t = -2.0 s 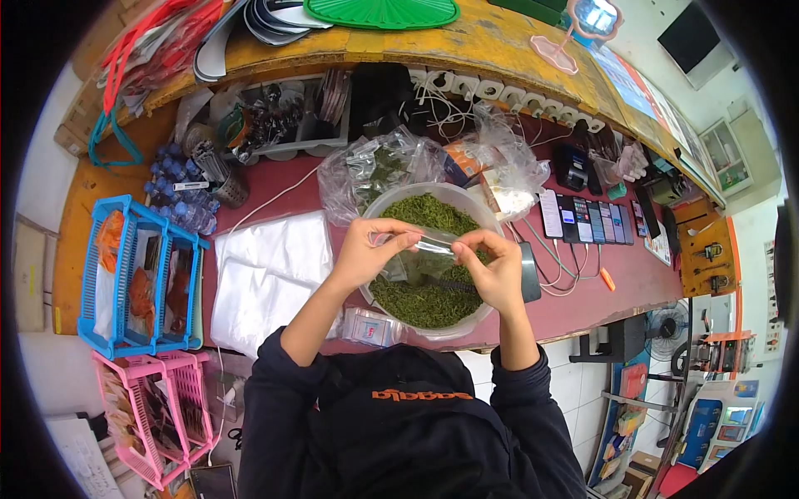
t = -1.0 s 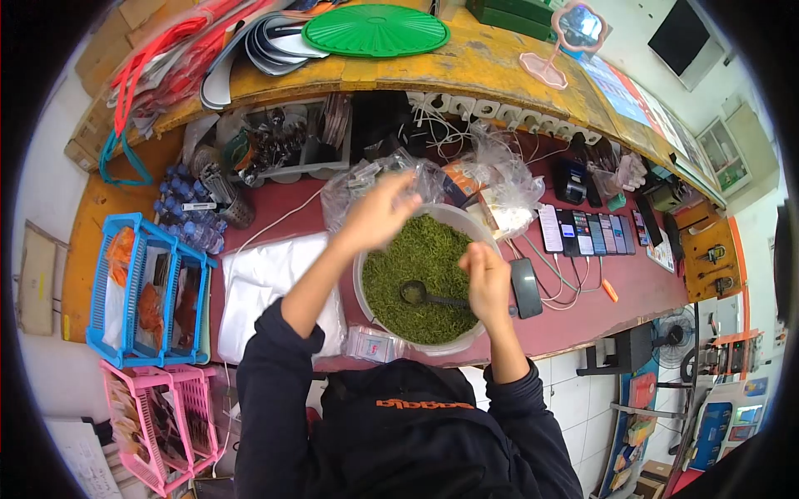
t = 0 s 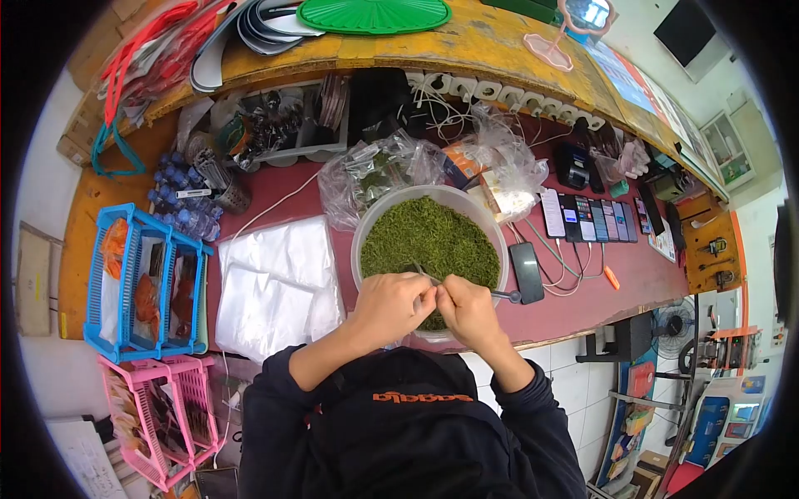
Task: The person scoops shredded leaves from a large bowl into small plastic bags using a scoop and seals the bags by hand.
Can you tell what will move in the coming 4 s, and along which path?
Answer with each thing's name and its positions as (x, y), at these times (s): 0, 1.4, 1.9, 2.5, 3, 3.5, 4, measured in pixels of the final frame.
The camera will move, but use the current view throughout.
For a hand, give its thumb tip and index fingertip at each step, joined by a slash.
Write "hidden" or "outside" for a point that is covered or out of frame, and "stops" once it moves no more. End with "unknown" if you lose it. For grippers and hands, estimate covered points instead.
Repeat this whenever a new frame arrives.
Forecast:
black long-handled scoop: (499, 294) (448, 294) (479, 265) (478, 268) (446, 282) stops
small clear zip bag: (428, 282) (379, 238) (406, 250) (412, 246) (417, 267) (415, 271) hidden
left hand: (434, 292)/(419, 298) (392, 260)/(372, 204) (420, 270)/(405, 227) (427, 265)/(406, 222) (406, 251)/(409, 247) (400, 249)/(400, 248) (431, 257)/(447, 215)
right hand: (439, 290)/(452, 296) (451, 298)/(448, 293) (484, 276)/(484, 267) (479, 266)/(482, 256) (441, 262)/(443, 258) (448, 276)/(449, 277) (431, 257)/(429, 245)

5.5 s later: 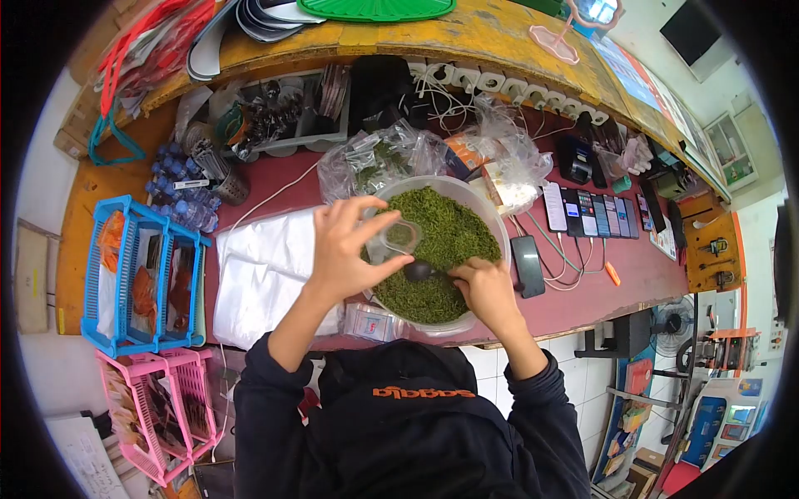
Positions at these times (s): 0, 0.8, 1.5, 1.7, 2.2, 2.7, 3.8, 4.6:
black long-handled scoop: (449, 276) (471, 266) (498, 258) (454, 278) stops
small clear zip bag: (396, 238) (372, 214) (412, 238) (417, 245) (423, 264) (424, 278) hidden hidden
left hand: (402, 261)/(395, 217) (390, 240)/(369, 187) (422, 257)/(404, 214) (426, 259)/(405, 207) (413, 255)/(409, 253) (421, 263)/(418, 261) (368, 153)/(363, 134) (393, 174)/(393, 164)
right hand: (460, 278)/(456, 267) (472, 272)/(473, 267) (496, 260)/(502, 249) (436, 251)/(435, 241) (445, 261)/(446, 262) (430, 270)/(435, 269) (410, 154)/(433, 151) (449, 119)/(454, 110)

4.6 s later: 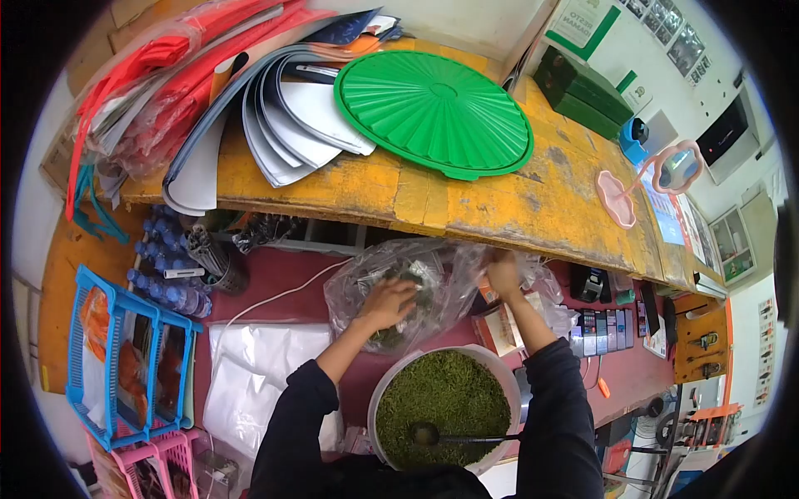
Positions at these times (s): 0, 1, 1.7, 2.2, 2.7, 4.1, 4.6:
labelled pack of small zip bags: (361, 440) (361, 440) (361, 440) (361, 440) (369, 444) (376, 451) (371, 452)
left hand: (411, 311)/(412, 298) (348, 310)/(347, 308) (391, 288)/(380, 242) (385, 352)/(385, 324) (384, 472)/(391, 438) (399, 464)/(393, 437) (391, 465)/(383, 438)
right hand: (480, 256)/(487, 246) (480, 295)/(480, 290) (450, 306)/(449, 286) (513, 405)/(520, 403) (401, 463)/(404, 454) (406, 455)/(410, 448) (428, 460)/(432, 453)

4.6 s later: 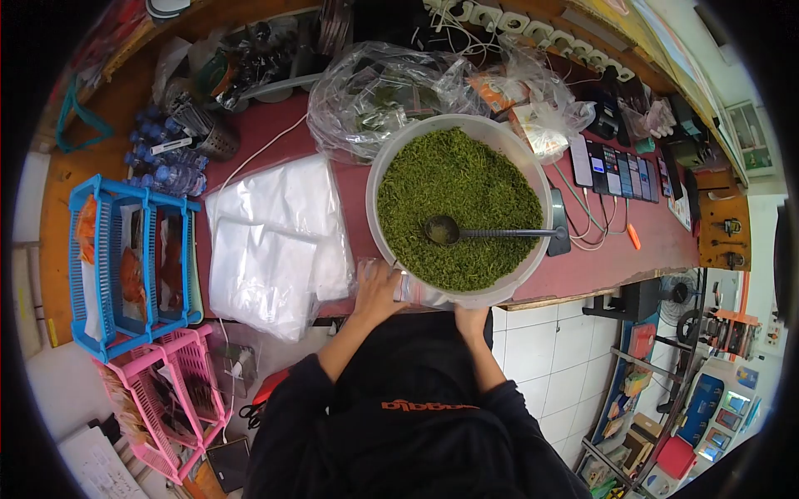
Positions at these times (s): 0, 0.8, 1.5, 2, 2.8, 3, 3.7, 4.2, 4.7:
black long-handled scoop: (492, 233) (492, 233) (492, 233) (492, 233) (482, 236) (489, 229) (476, 249) (537, 201) (508, 247)
small clear zip bag: hidden hidden (463, 221) (477, 228) (444, 197) (403, 186) (400, 169) (470, 186) (466, 218)
labelled pack of small zip bags: (385, 283) (353, 345) (401, 302) stops
bunch of small red-striped zip bags: (431, 294) (378, 302) (442, 266) (452, 273) (401, 213) (353, 207) (351, 193) (441, 192) (444, 205)
left hand: (412, 305)/(399, 270) (371, 295)/(402, 281) (482, 262)/(473, 257) (464, 248)/(448, 252) (451, 222)/(447, 164) (412, 223)/(400, 152) (419, 201)/(395, 132) (484, 216)/(463, 161) (460, 205)/(450, 144)
right hand: (454, 295)/(458, 286) (382, 329)/(394, 305) (478, 259)/(485, 264) (496, 231)/(506, 245) (502, 241)/(501, 228) (512, 239)/(502, 232) (475, 253)/(477, 246) (551, 213)/(553, 205) (478, 211)/(481, 194)

